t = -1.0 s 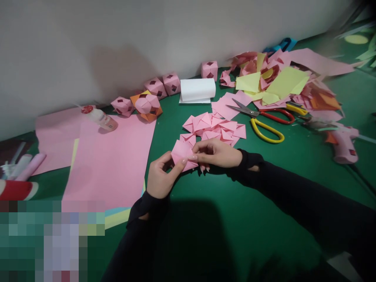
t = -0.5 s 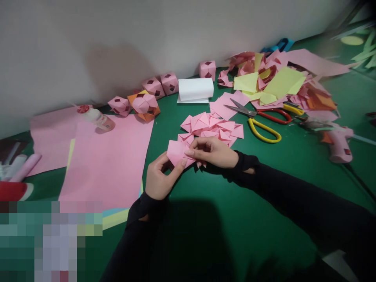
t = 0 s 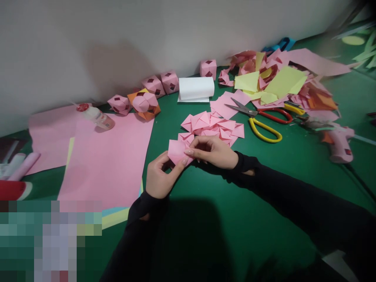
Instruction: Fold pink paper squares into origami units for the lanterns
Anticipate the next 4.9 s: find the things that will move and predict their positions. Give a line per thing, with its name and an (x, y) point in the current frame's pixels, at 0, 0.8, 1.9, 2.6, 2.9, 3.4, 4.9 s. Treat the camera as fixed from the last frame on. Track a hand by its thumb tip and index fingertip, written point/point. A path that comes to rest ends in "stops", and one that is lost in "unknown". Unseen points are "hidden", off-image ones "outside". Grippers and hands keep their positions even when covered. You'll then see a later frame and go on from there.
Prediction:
left hand: (188, 160)/(186, 157) (186, 159)/(184, 158) (188, 161)/(186, 162) (187, 160)/(186, 160) (187, 160)/(186, 160) (188, 161)/(186, 162) (179, 155)/(178, 159)
right hand: (185, 155)/(192, 155) (186, 157)/(192, 155) (187, 154)/(190, 155) (186, 157)/(192, 156) (186, 158)/(192, 156) (186, 154)/(193, 155) (185, 162)/(193, 167)

